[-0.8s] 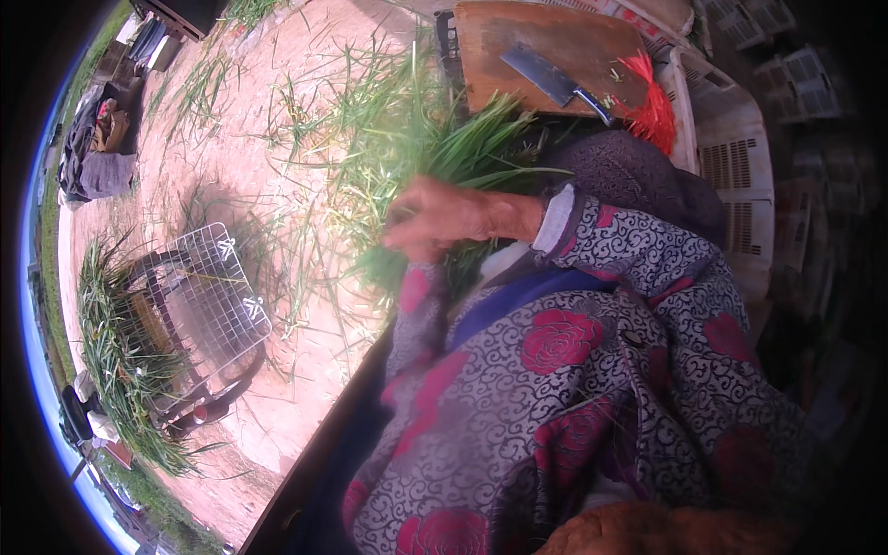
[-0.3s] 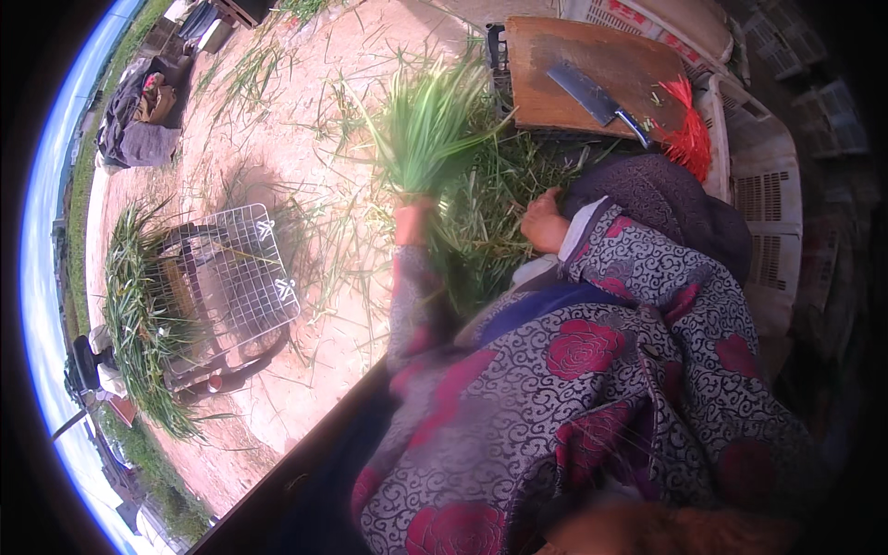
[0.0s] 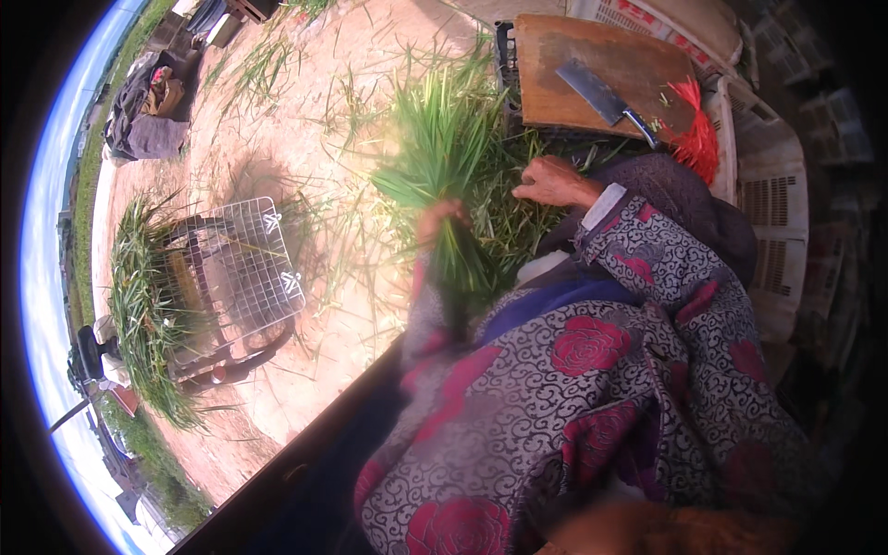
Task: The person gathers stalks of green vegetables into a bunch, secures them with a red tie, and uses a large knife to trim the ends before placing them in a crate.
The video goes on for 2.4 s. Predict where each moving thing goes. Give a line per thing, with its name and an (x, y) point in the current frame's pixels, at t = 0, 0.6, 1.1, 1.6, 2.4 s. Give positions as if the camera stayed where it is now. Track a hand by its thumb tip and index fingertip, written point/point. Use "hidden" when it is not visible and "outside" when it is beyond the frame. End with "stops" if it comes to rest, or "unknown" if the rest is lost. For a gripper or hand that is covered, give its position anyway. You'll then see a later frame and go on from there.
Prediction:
bunch of green vegetable stalks: (441, 173) (452, 173) (459, 174) (451, 182) (433, 159)
left hand: (455, 200)/(451, 206) (482, 212)/(479, 209) (484, 213)/(483, 202) (473, 207)/(480, 209) (448, 183)/(456, 175)
right hand: (517, 195)/(534, 188) (481, 144)/(493, 125) (514, 150)/(527, 154) (498, 155)/(495, 161) (525, 235)/(520, 225)

